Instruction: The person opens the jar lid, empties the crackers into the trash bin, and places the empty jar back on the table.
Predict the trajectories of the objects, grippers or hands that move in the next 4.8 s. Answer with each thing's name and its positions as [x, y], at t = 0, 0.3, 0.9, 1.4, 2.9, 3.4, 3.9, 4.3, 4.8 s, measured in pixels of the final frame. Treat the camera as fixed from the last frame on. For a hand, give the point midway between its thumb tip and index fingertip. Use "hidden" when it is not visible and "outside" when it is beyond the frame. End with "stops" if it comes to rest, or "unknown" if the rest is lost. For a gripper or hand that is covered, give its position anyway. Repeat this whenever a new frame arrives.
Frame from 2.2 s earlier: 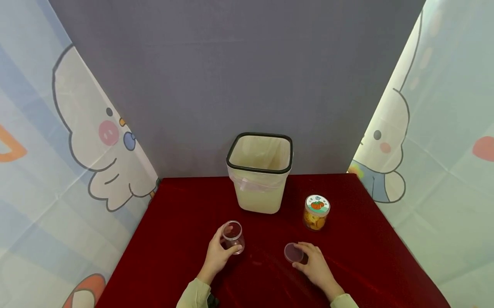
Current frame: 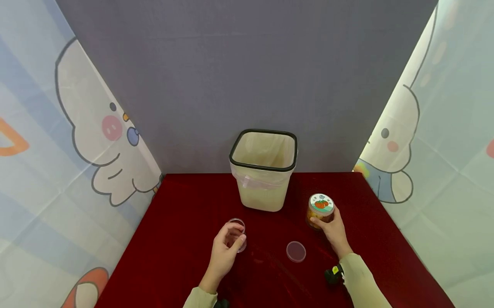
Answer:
left hand: [242, 237] [252, 241] [295, 232] [308, 210] [325, 208] [324, 208] [325, 208] [322, 210] [318, 209]

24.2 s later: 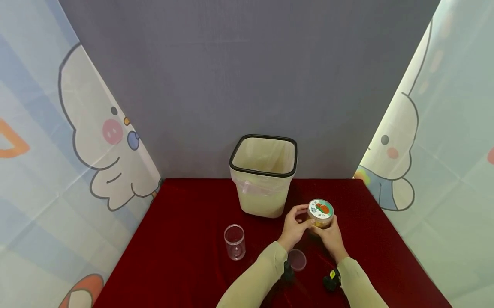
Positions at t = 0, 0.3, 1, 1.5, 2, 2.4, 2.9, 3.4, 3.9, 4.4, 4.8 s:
white and teal printed jar lid: [321, 210] [321, 209] [320, 209] [321, 208] [320, 206] [317, 206] [308, 208] [297, 215] [293, 223] [289, 228] [286, 231]
left hand: [314, 217] [314, 214] [323, 213] [325, 212] [323, 211] [320, 209] [312, 212] [302, 221] [296, 232] [292, 237] [289, 236]

